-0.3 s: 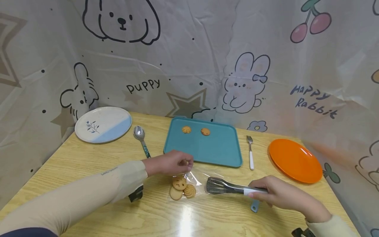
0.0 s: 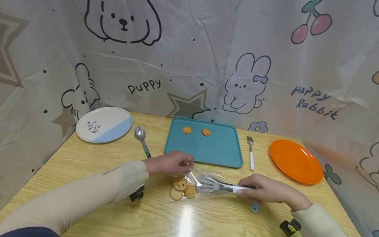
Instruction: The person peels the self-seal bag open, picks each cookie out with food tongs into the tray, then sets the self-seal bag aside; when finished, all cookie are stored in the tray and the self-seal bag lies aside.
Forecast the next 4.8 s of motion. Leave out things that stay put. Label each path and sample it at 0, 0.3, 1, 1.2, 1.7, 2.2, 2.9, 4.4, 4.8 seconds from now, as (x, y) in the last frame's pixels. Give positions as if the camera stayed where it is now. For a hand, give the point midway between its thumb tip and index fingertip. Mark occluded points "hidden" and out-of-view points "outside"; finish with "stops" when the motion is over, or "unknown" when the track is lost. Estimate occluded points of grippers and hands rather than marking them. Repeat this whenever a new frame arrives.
metal food tongs: (233, 189) (229, 189) (233, 191) (244, 191) (278, 179) (247, 152) (252, 150) (231, 191) (220, 190)
ridged swirl cookie: (190, 191) (190, 191) (193, 191) (204, 188) (238, 160) (224, 134) (220, 136) stops
right hand: (238, 193) (234, 194) (240, 196) (251, 196) (279, 184) (245, 156) (250, 154) (237, 195) (229, 194)

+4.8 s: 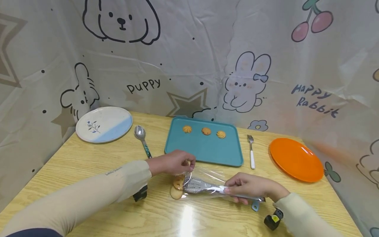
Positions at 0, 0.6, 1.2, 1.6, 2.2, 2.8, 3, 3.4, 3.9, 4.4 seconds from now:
metal food tongs: (221, 190) (228, 192) (274, 199) (265, 173) (216, 149) (218, 151) (221, 150) (256, 167) (269, 194) (238, 189)
pretzel-shaped cookie: (179, 183) (186, 185) (228, 181) (225, 151) (186, 137) (187, 143) stops
right hand: (229, 193) (235, 196) (278, 203) (265, 178) (221, 154) (220, 154) (223, 154) (257, 173) (271, 198) (242, 194)

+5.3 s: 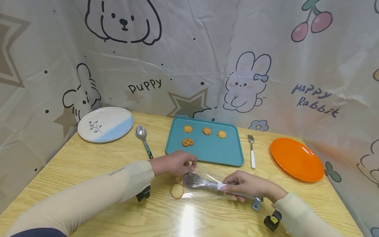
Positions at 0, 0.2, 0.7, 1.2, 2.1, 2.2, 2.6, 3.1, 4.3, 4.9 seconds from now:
metal food tongs: (220, 186) (223, 188) (256, 195) (279, 178) (237, 160) (238, 159) (259, 164) (278, 194) (221, 190) (219, 189)
pale speckled swirl cookie: (181, 180) (183, 180) (212, 182) (236, 155) (206, 147) stops
right hand: (224, 191) (227, 192) (260, 200) (280, 184) (238, 164) (239, 164) (259, 169) (281, 198) (229, 193) (225, 193)

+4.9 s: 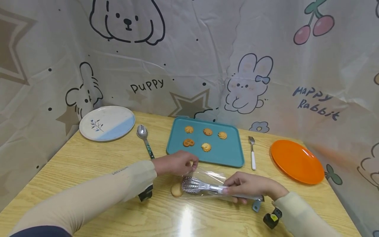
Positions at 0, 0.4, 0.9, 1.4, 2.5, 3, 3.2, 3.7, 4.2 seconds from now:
metal food tongs: (220, 190) (216, 189) (228, 195) (278, 190) (254, 166) (284, 173) (296, 182) (303, 194) (302, 196)
plain round cookie: (177, 190) (177, 190) (186, 189) (235, 169) (224, 150) stops
left hand: (193, 170) (194, 169) (194, 169) (193, 169) (194, 170) (195, 169) (197, 166) (188, 161) unknown
right hand: (225, 193) (221, 193) (234, 198) (279, 195) (255, 170) (284, 179) (294, 184) (302, 195) (271, 160)

